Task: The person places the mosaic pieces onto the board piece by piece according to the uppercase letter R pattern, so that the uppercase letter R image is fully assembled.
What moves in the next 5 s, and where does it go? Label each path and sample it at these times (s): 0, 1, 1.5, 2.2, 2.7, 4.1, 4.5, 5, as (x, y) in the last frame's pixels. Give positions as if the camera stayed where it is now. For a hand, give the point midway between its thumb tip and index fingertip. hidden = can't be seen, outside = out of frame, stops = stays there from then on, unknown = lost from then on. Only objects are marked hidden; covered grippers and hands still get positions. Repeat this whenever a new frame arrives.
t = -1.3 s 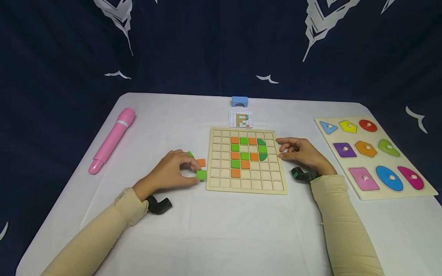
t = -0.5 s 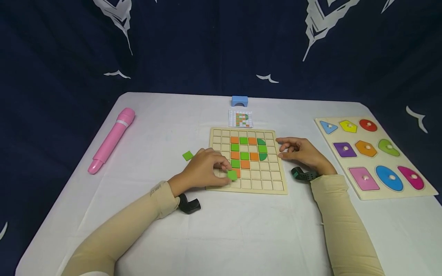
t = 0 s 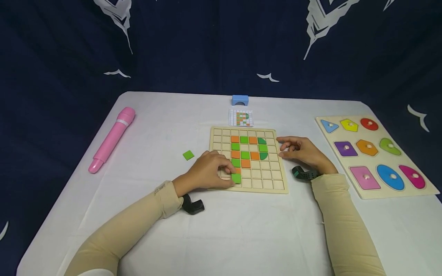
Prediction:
orange square tile: (201, 162) (201, 162) (201, 162) (201, 162) (201, 162) (243, 166) (261, 175) (268, 181)
left hand: (238, 180) (240, 181) (227, 158) (208, 148) (205, 163) (246, 168) (264, 175) (272, 182)

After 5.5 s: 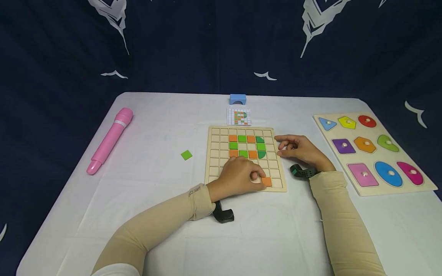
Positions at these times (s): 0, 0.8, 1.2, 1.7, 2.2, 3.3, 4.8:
green square tile: (186, 155) (186, 155) (186, 155) (186, 155) (186, 155) (186, 155) (219, 152)
left hand: (269, 183) (262, 177) (242, 166) (211, 144) (201, 141) (188, 152) (220, 154)

